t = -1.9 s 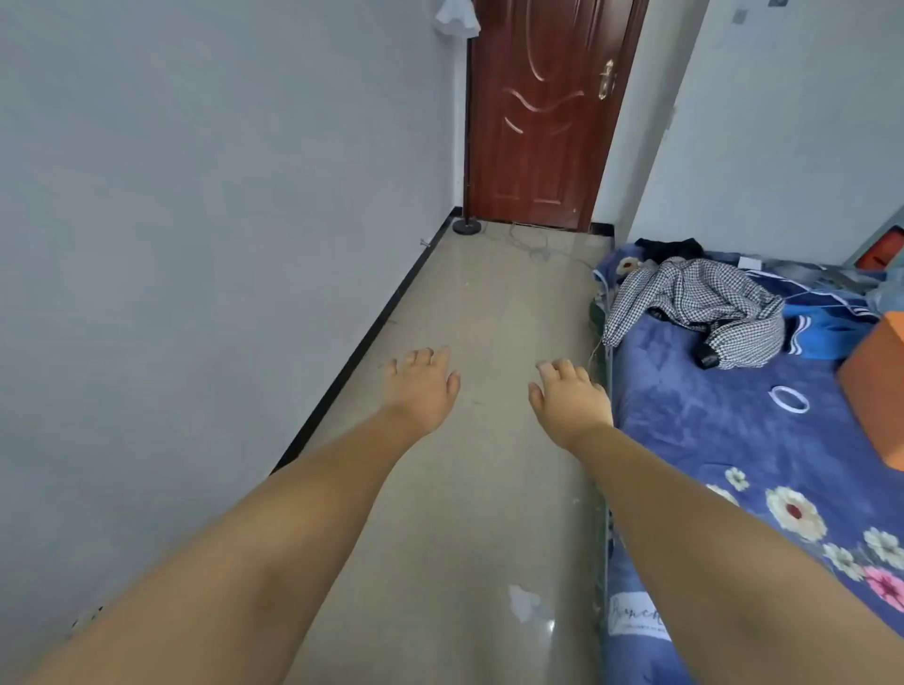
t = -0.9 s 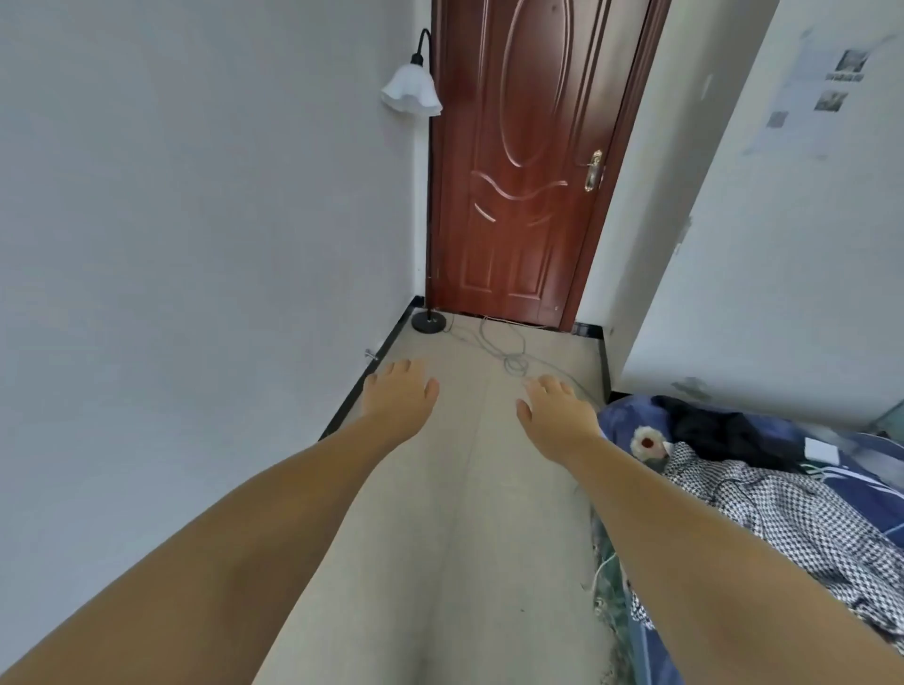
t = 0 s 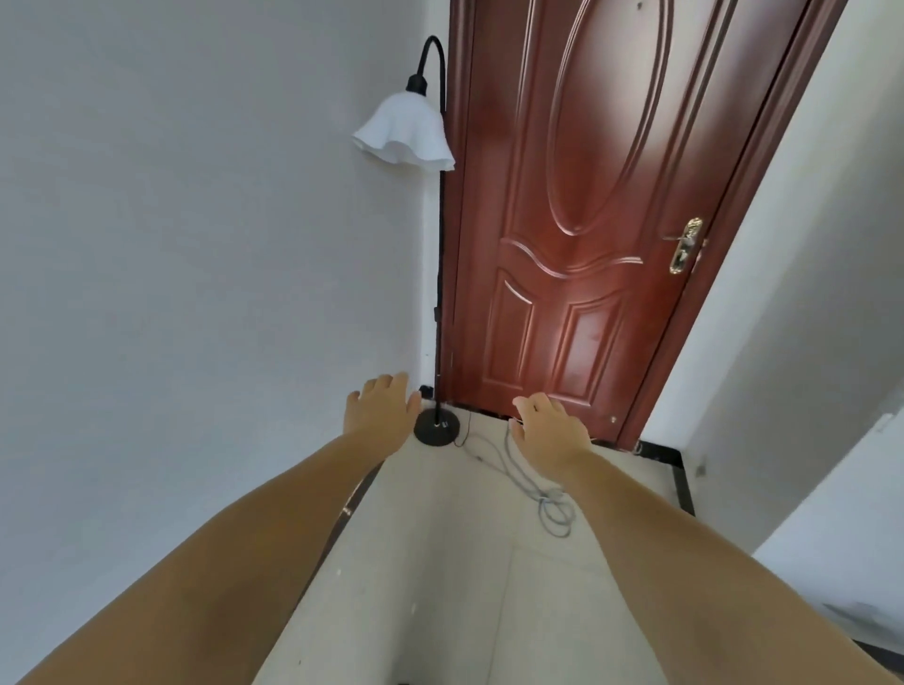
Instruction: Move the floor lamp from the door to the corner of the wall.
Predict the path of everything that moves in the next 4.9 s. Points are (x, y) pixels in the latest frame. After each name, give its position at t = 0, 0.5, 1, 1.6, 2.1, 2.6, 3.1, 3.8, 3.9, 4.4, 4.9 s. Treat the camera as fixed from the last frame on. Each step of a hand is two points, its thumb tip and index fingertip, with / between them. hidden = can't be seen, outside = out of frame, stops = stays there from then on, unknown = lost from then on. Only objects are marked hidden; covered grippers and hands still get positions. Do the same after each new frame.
black floor lamp with white shade: (441, 268) (441, 268) (441, 268) (429, 292) (433, 292) (423, 309) (411, 271) (374, 330) (359, 361) outside hidden
black power cord with switch and plug: (465, 431) (465, 431) (465, 431) (465, 431) (455, 428) (444, 406) (429, 381) (351, 469) (331, 508) outside hidden
left hand: (414, 391)/(404, 377) (472, 299)/(465, 299) (464, 289)/(456, 291) (439, 301)/(443, 310) (440, 298)/(439, 310) (441, 300)/(442, 307) (432, 270)/(439, 270) (402, 329)/(433, 322) (388, 358)/(422, 351) outside unknown
right hand: (515, 418)/(517, 403) (539, 331)/(543, 330) (504, 301)/(505, 304) (458, 338)/(460, 335) (470, 373)/(472, 381) (434, 346)/(440, 346) (432, 323)/(441, 320) (421, 417)/(430, 417) (415, 453)/(425, 452) outside unknown

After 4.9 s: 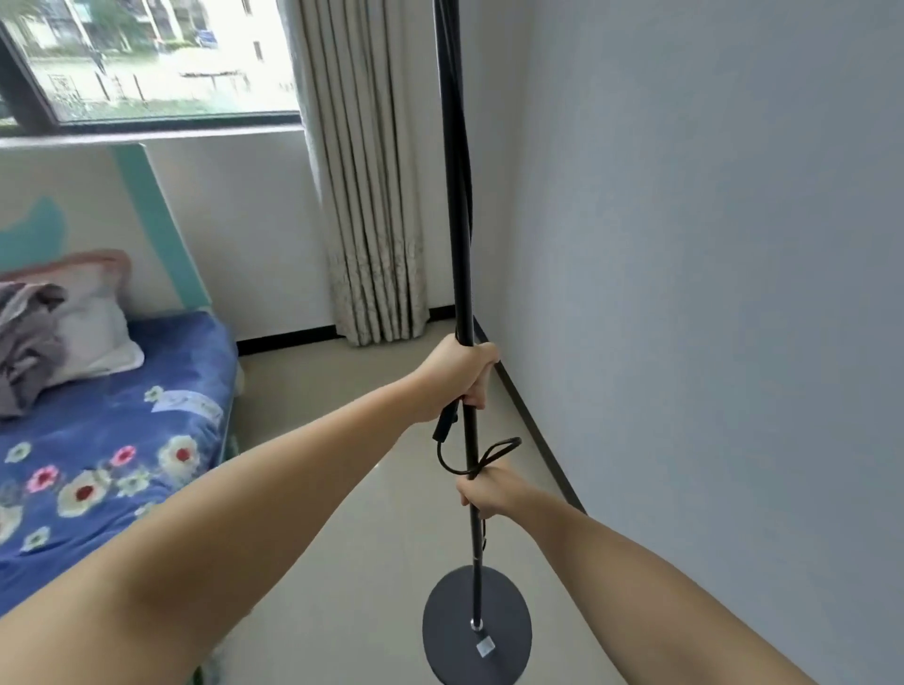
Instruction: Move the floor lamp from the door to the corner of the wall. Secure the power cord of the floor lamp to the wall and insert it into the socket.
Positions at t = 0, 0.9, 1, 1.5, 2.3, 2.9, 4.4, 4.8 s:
black floor lamp with white shade: (463, 314) (447, 163) (450, 165) (465, 191) (451, 225) (452, 235) stops
black power cord with switch and plug: (493, 456) (456, 280) (455, 280) (461, 282) (473, 263) (491, 278) (514, 270) (514, 280)
left hand: (488, 360)/(473, 366) (449, 188)/(439, 178) (450, 188)/(438, 179) (464, 204)/(453, 198) (461, 216)/(450, 219) (464, 255)/(467, 253) (493, 254)/(490, 264) (494, 256)/(489, 265)
right hand: (468, 484)/(462, 498) (432, 256)/(429, 257) (430, 248)/(430, 251) (445, 249)/(442, 248) (448, 258)/(446, 265) (471, 276)/(470, 279) (497, 264)/(496, 270) (492, 276)/(488, 279)

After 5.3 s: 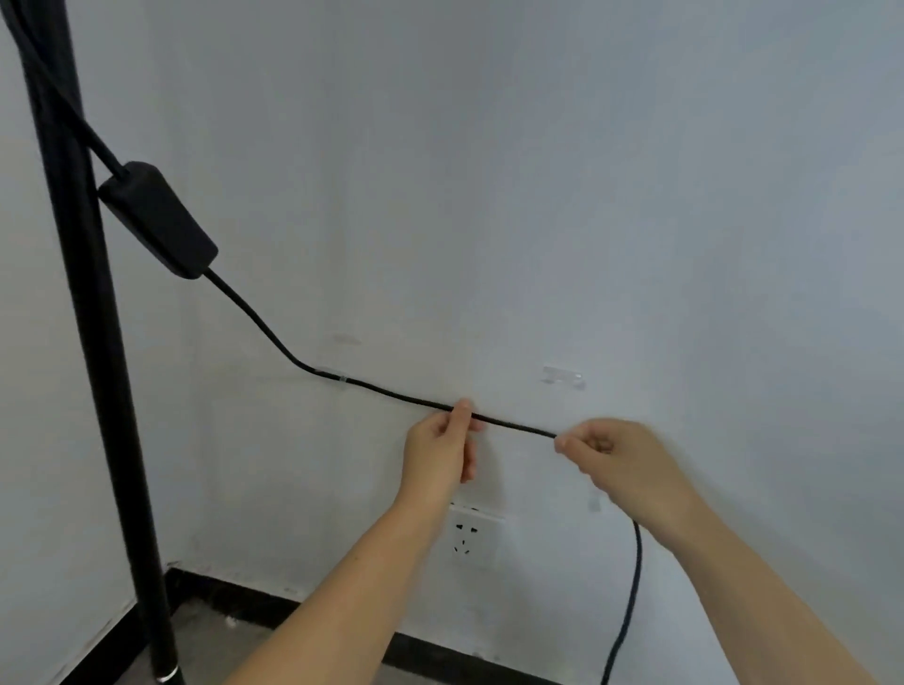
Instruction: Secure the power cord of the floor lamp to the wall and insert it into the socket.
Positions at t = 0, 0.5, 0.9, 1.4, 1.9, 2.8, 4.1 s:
black power cord with switch and plug: (501, 422) (521, 386) (521, 379) (548, 377) (560, 379) (575, 360) (584, 356)
left hand: (468, 400)/(482, 432) (498, 372)/(516, 401) (491, 375)/(514, 392) (562, 453)/(572, 474) (592, 468)/(582, 505) (431, 679)/outside (420, 612)/(422, 618)
right hand: (555, 439)/(560, 460) (587, 373)/(613, 391) (587, 366)/(607, 400) (593, 515)/(568, 546) (615, 498)/(618, 543) (522, 608)/(518, 617) (551, 622)/(561, 647)

